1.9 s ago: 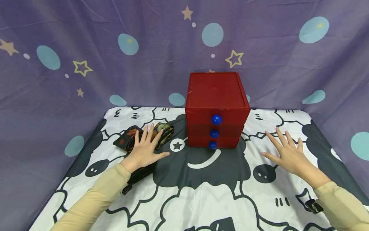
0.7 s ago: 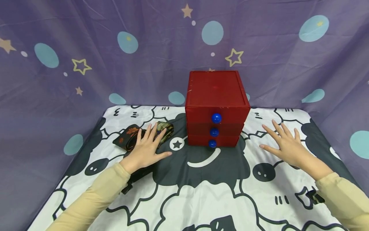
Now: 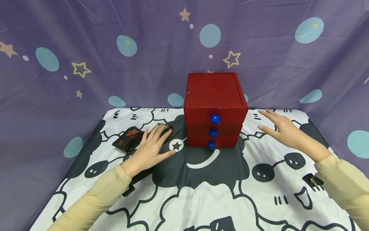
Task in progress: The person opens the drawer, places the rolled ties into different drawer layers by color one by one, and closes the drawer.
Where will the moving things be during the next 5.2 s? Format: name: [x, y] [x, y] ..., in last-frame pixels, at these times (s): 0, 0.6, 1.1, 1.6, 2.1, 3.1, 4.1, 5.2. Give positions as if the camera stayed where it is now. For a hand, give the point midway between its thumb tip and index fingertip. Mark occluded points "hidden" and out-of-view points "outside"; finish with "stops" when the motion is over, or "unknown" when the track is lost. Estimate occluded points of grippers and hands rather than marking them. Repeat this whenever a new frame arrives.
left hand: [169, 141] [173, 138] [179, 135] [186, 132] [195, 128] [211, 122] [214, 120] [214, 130]
right hand: [255, 120] [251, 107] [246, 100] [242, 98] stops

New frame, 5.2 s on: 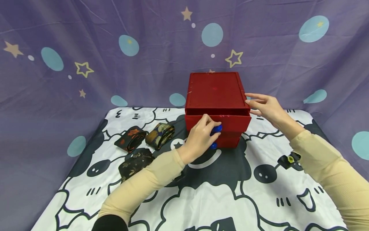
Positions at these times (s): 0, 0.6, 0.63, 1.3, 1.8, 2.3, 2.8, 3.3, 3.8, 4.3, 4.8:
red plastic drawer with blue knob: [218, 122] [219, 126] [219, 127] [218, 130] [219, 134] [219, 136] stops
left hand: [215, 130] [217, 137] [217, 137] [217, 144] [218, 150] [217, 154] [218, 157] [218, 158] [215, 159] [205, 165] [189, 166]

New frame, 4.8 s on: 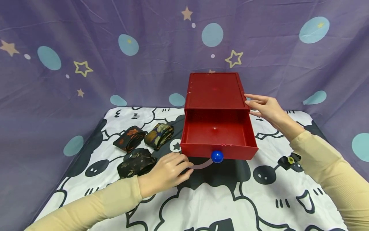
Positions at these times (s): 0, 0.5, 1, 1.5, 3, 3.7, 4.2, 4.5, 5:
left hand: [188, 166] [175, 158] [168, 147] [163, 138] unknown

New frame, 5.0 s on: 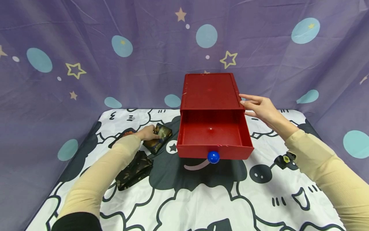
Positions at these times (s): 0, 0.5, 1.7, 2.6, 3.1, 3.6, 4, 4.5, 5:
rolled blue and gold patterned tie: [158, 138] [159, 138] [162, 135] [159, 135] [159, 130] [156, 123] [160, 118] [169, 118] [185, 120]
left hand: [154, 135] [157, 132] [157, 126] [154, 123] [153, 119] [151, 112] [157, 108] [167, 106] [185, 110]

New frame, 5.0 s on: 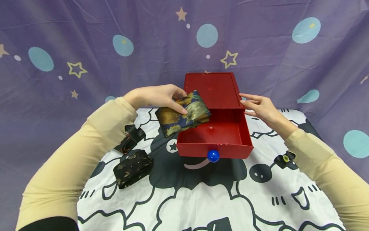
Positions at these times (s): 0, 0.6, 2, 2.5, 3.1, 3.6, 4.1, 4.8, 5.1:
rolled blue and gold patterned tie: [183, 114] [200, 115] [210, 129] [210, 129] [210, 129] [210, 129] [210, 128] [209, 125] [209, 125]
left hand: [185, 108] [201, 111] [213, 122] [213, 123] [211, 122] [209, 120] [209, 120] [206, 122] [205, 126]

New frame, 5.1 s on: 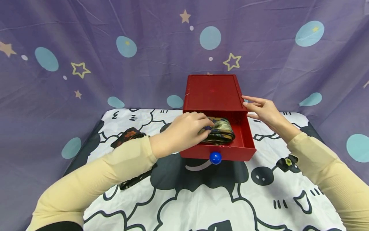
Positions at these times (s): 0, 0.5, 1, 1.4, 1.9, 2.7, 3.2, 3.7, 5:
red plastic drawer with blue knob: [217, 141] [217, 141] [217, 141] [217, 141] [217, 140] [217, 140] [217, 139] [217, 136] [216, 129]
left hand: [207, 129] [211, 140] [216, 154] [217, 162] [217, 163] [215, 161] [215, 158] [216, 153] [214, 140]

